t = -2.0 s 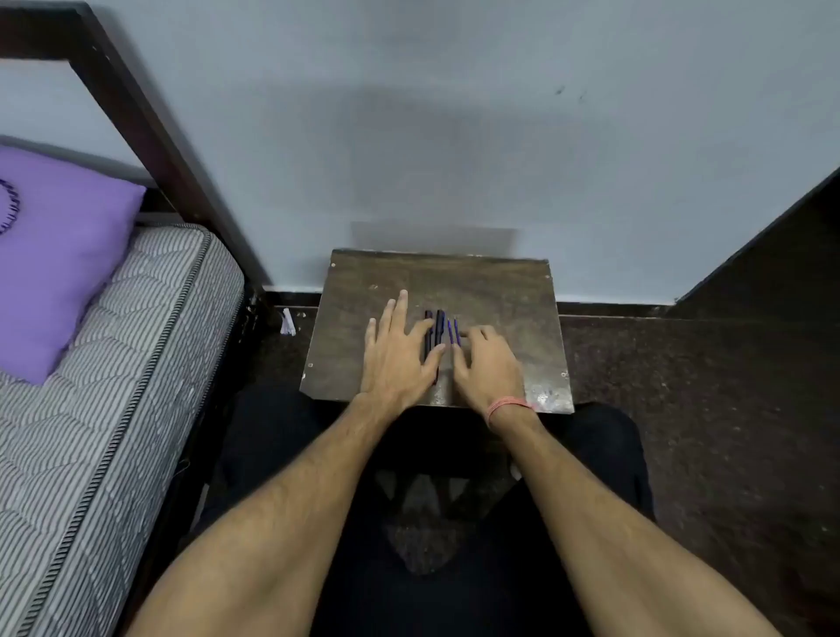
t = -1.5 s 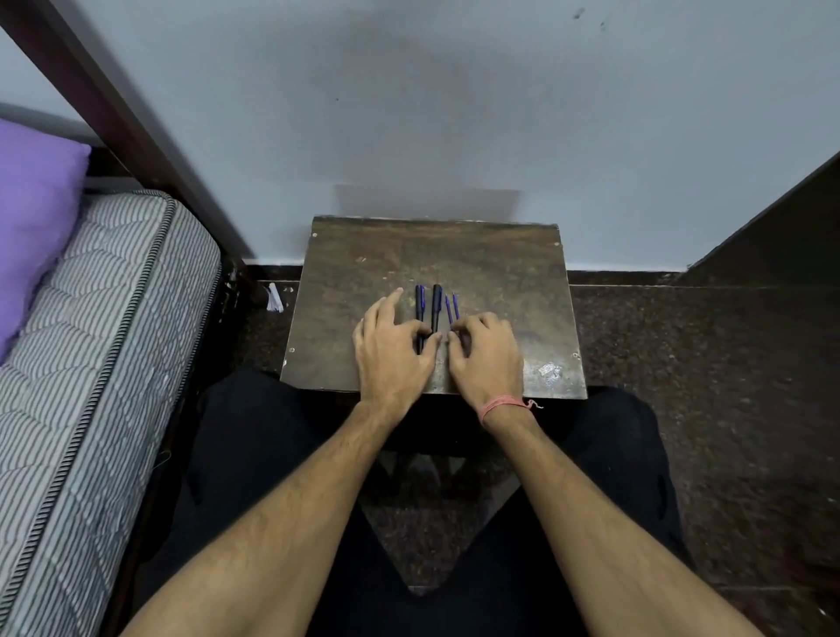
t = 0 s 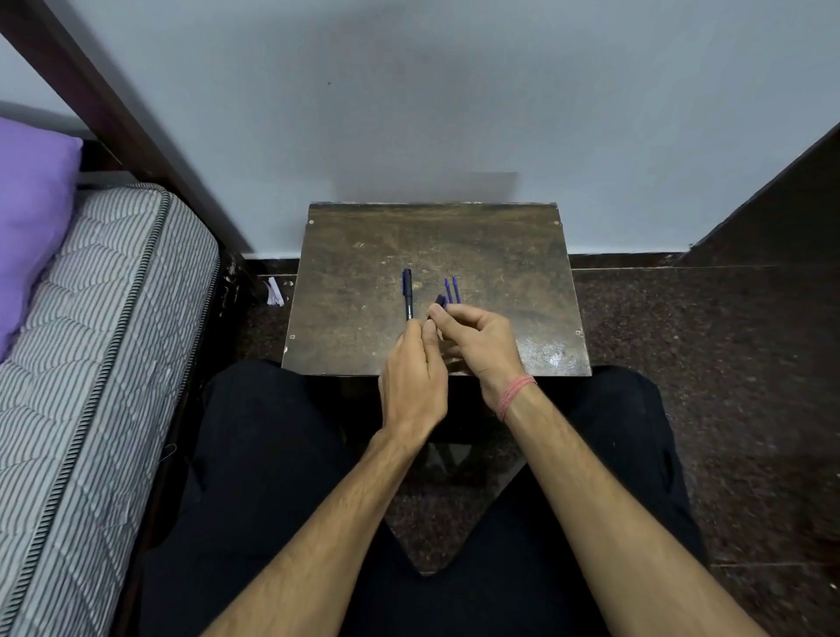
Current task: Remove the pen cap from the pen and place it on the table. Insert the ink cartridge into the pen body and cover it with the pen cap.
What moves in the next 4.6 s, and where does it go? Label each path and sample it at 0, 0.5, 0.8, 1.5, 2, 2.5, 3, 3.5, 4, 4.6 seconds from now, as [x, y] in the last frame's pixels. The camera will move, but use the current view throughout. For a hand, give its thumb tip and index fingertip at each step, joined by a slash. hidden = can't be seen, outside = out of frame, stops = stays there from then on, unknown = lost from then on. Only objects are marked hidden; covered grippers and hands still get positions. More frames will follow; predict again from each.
black pen barrel: [427, 336] [433, 333] [431, 348] [433, 342] [438, 340] [453, 352] [455, 350] [455, 354] [450, 359] [444, 361]
dark blue pen cap: [441, 302] [444, 305] [500, 281] [528, 280] [535, 285] stops
blue-tipped pen grip section: hidden hidden [439, 329] [440, 326] [444, 320] [468, 325] [465, 322] [461, 326] [455, 331] [447, 333]
left hand: [426, 323]/[439, 342] [439, 322]/[460, 345] [441, 331]/[439, 373] [433, 346]/[439, 370] [443, 335]/[456, 358] [458, 355]/[459, 338] [457, 355]/[469, 358] [457, 362]/[470, 369] [453, 364]/[465, 356] [447, 363]/[459, 354]
right hand: [431, 312]/[428, 322] [441, 311]/[432, 317] [496, 284]/[493, 287] [528, 278]/[540, 279] [520, 299]/[524, 301] [458, 330]/[459, 328] [457, 321]/[450, 335] [457, 321]/[444, 334] [444, 338]/[450, 330] [450, 344]/[446, 329]

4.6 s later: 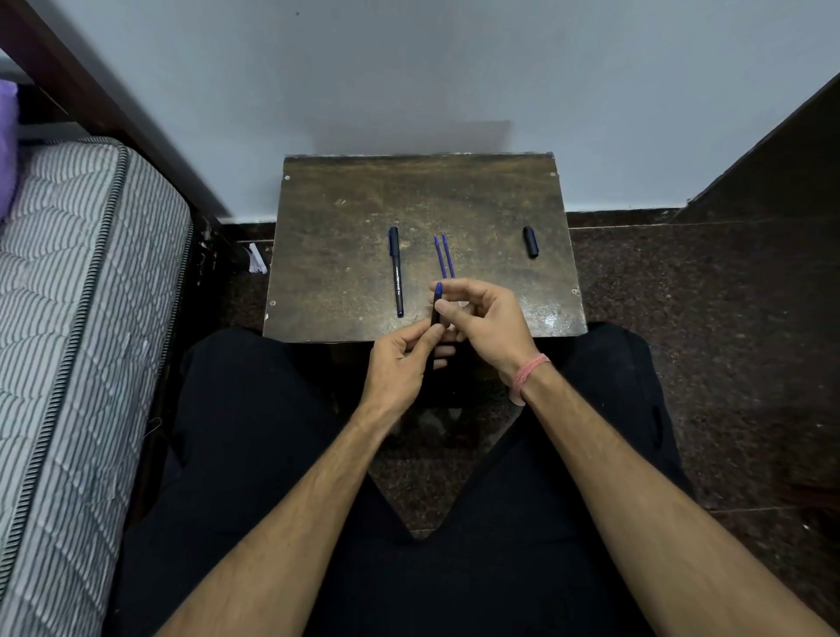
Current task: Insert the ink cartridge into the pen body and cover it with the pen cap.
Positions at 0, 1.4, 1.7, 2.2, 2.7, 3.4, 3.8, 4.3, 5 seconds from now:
blue-tipped pen grip section: [437, 294] [439, 296] [443, 291] [453, 280] [468, 271] [534, 271] [533, 273] [518, 278] [518, 278]
blue ink cartridge: hidden hidden hidden [446, 307] [445, 305] [446, 303] [444, 302] [444, 298] [474, 276]
right hand: [440, 306]/[436, 290] [441, 307]/[434, 285] [440, 299]/[437, 283] [452, 287]/[456, 279] [467, 275]/[471, 266] [524, 270]/[539, 272] [520, 271]/[544, 268] [439, 309]/[445, 307] [463, 289]/[462, 289]

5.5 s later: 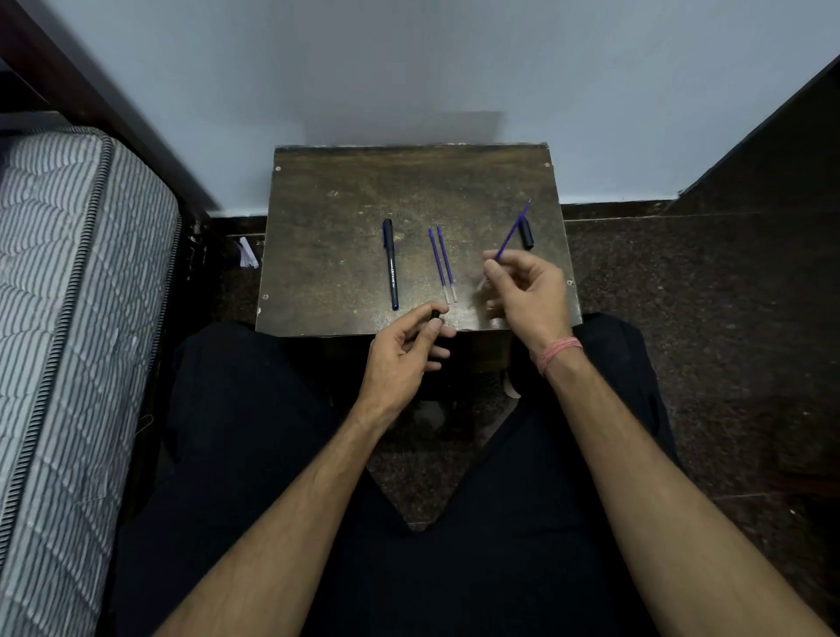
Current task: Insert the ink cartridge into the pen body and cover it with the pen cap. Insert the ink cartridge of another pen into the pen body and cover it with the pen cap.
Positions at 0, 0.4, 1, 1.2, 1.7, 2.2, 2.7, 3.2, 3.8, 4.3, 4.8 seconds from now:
blue ink cartridge: [508, 238] [530, 246] [543, 253] [543, 254] [543, 255] [538, 260] stops
blue ink cartridge: [445, 259] [445, 259] [445, 259] [445, 259] [445, 259] [442, 256] [450, 261] [461, 273] [465, 268] [456, 273] [442, 281]
right hand: [490, 267]/[485, 263] [528, 263]/[537, 264] [543, 271]/[548, 268] [543, 272]/[548, 268] [541, 270]/[552, 266] [456, 286]/[449, 278] [467, 283]/[465, 284] [467, 305]/[469, 305] [447, 297]/[445, 298] [446, 304]/[445, 307] [454, 280]/[452, 288]

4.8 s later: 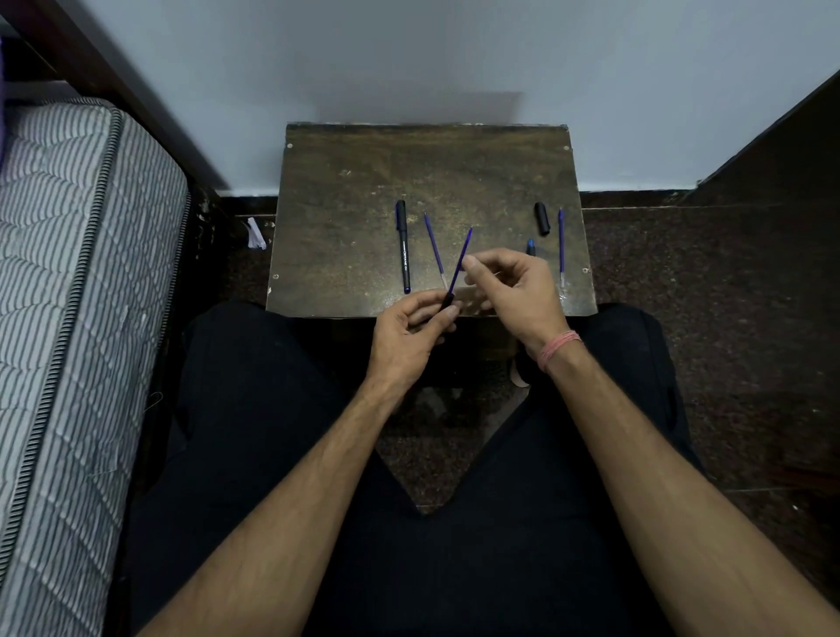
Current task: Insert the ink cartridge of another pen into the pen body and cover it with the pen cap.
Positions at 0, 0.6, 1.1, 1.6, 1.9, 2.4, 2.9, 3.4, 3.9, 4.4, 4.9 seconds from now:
blue-tipped pen grip section: [530, 248] [530, 248] [530, 248] [530, 248] [506, 261] [489, 246] [479, 246] [471, 252] [457, 268] stops
blue ink cartridge: [461, 261] [453, 286] [454, 288] [453, 277] [453, 277] [455, 278] [459, 277] [457, 277] hidden hidden hidden
right hand: [469, 264]/[466, 272] [453, 272]/[450, 261] [453, 271]/[460, 272] [530, 255]/[530, 246] [513, 266]/[511, 262] [486, 258]/[483, 241] [478, 257]/[474, 241] [472, 268]/[467, 252] [452, 283]/[458, 273] [459, 268]/[459, 253] [450, 275]/[463, 271]

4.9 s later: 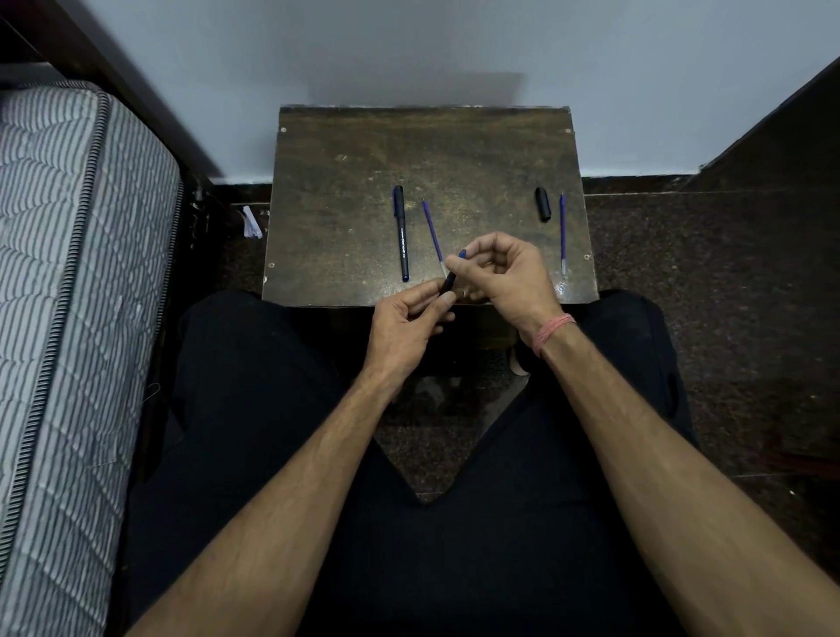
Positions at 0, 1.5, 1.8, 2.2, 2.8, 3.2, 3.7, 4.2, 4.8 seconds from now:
dark blue pen cap: [543, 204] [543, 204] [543, 204] [543, 204] [543, 204] [543, 204] [542, 198] [479, 221] [479, 231]
right hand: [450, 263]/[463, 259] [459, 264]/[451, 247] [449, 268]/[457, 258] [447, 267]/[460, 259] [447, 263]/[447, 258] [441, 262]/[444, 260] [544, 197]/[540, 180] [477, 227]/[469, 216] [484, 235]/[485, 212]

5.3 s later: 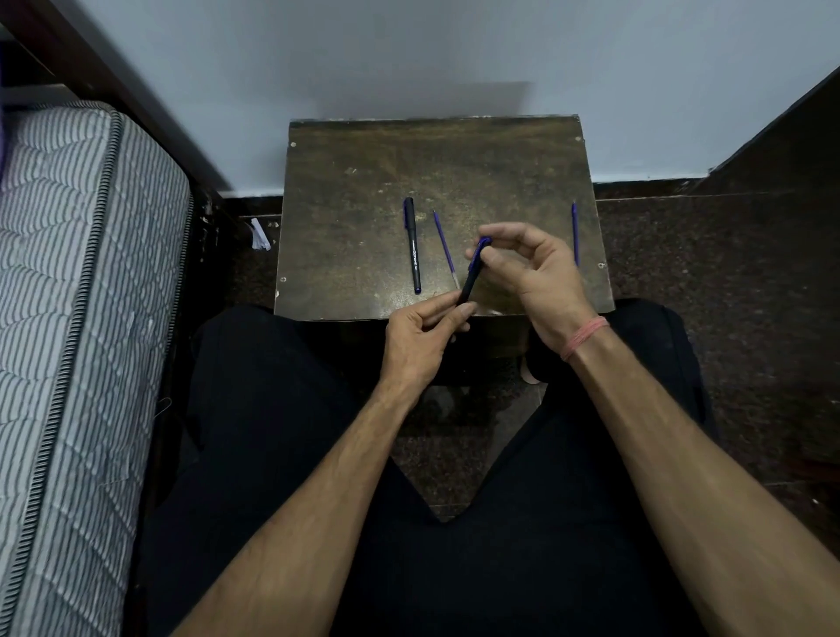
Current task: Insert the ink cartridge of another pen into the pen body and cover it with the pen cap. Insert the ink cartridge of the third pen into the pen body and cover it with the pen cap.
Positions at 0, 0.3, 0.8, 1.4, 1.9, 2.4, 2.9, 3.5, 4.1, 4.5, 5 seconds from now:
black pen barrel: [463, 297] [459, 295] [459, 294] [465, 266] [455, 250] [430, 247] [437, 247] [450, 253] [443, 253] [443, 257] [445, 233]
dark blue pen cap: [479, 256] [467, 268] [467, 267] [474, 211] [450, 209] [429, 199] [438, 210] [452, 210] [442, 210] stops
blue ink cartridge: [445, 246] [445, 246] [445, 246] [445, 246] [445, 246] [445, 246] [478, 219] [483, 222] [478, 218] stops
capped dark blue pen: [412, 244] [412, 244] [412, 244] [412, 244] [412, 244] [412, 244] [412, 244] [412, 244] [414, 228] [415, 242] [437, 267]
left hand: [466, 308]/[460, 293] [456, 307]/[458, 292] [457, 305]/[461, 292] [473, 293]/[456, 287] [468, 264]/[463, 274] [443, 265]/[433, 263] [449, 261]/[433, 260] [466, 266]/[436, 247] [455, 258]/[438, 277] [428, 246]/[409, 263] [443, 300]/[430, 310]
right hand: [486, 259]/[482, 241] [473, 270]/[467, 254] [468, 269]/[462, 255] [471, 233]/[478, 218] [449, 245]/[459, 230] [436, 239]/[436, 235] [485, 240]/[478, 240] [482, 245]/[479, 240] [458, 253]/[450, 239] [443, 246]/[445, 241] [440, 248]/[440, 249]

